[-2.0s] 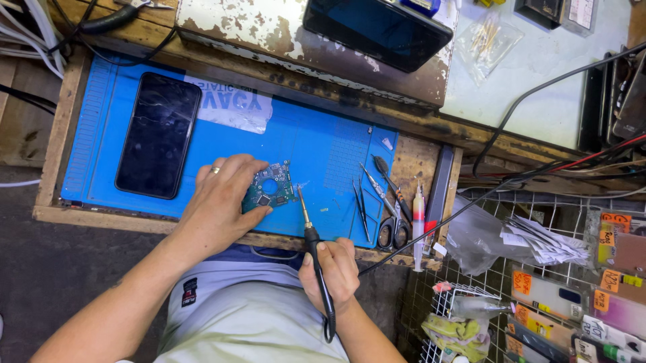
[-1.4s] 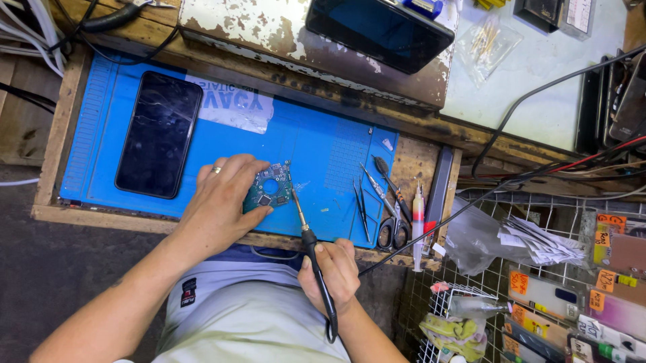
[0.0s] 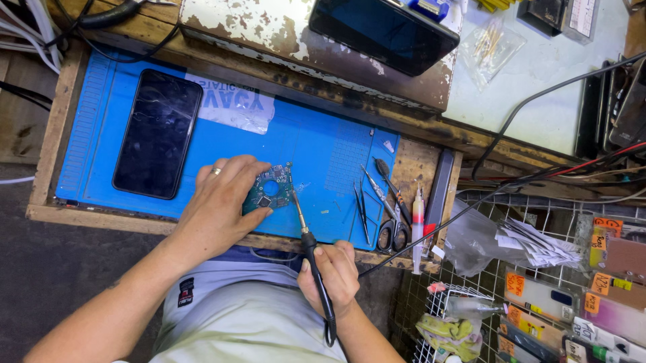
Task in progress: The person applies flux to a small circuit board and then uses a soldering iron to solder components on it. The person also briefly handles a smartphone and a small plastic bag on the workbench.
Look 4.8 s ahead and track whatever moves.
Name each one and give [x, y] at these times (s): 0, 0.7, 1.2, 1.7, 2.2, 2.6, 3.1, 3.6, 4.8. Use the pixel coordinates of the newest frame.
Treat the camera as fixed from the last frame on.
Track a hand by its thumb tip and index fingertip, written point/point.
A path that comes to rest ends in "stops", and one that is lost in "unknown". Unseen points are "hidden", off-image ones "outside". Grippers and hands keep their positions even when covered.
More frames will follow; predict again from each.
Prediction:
small green circuit board with round hole: [272, 189] [273, 188] [272, 189] [273, 189] [273, 188] [252, 195] [225, 207] [223, 200] [262, 195]
black-handled soldering iron: [311, 250] [312, 250] [311, 250] [311, 250] [320, 249] [317, 241] [285, 236] [279, 234] [327, 269]
left hand: [267, 213]/[267, 166] [267, 214]/[268, 166] [268, 214]/[268, 165] [269, 214]/[269, 165] [268, 213]/[268, 167] [250, 218]/[244, 173] [227, 224]/[213, 193] [220, 210]/[201, 182] [259, 222]/[249, 172]
right hand: [306, 260]/[316, 249] [308, 260]/[318, 249] [307, 259]/[316, 250] [307, 259]/[316, 249] [312, 256]/[325, 248] [309, 249]/[323, 234] [279, 241]/[284, 223] [272, 230]/[271, 219] [323, 273]/[333, 261]

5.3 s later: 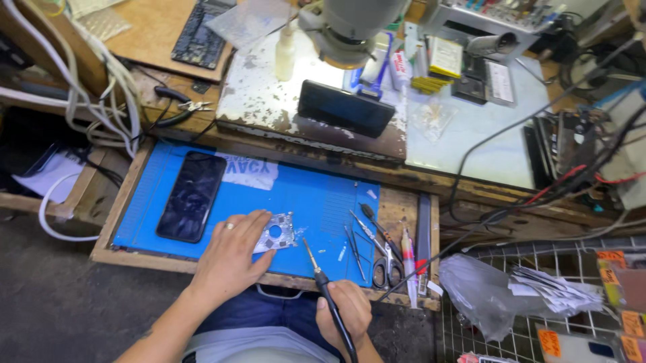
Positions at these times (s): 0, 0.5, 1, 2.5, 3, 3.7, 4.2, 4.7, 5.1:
small green circuit board with round hole: [275, 232] [267, 232] [260, 237] [273, 243] [273, 243] [273, 243] [263, 237] stops
black-handled soldering iron: [326, 291] [320, 293] [318, 296] [323, 301] [319, 297] [317, 299] [307, 290] [301, 289] [301, 286]
left hand: [271, 253]/[266, 214] [265, 253]/[258, 212] [257, 256]/[248, 216] [572, 122]/[553, 71] unknown
right hand: [324, 297]/[331, 286] [315, 297]/[325, 285] [314, 301]/[324, 287] [317, 304]/[327, 293] [315, 299]/[325, 289] [314, 302]/[321, 291] [303, 296]/[311, 286] [298, 295]/[304, 284] [298, 292]/[305, 281]

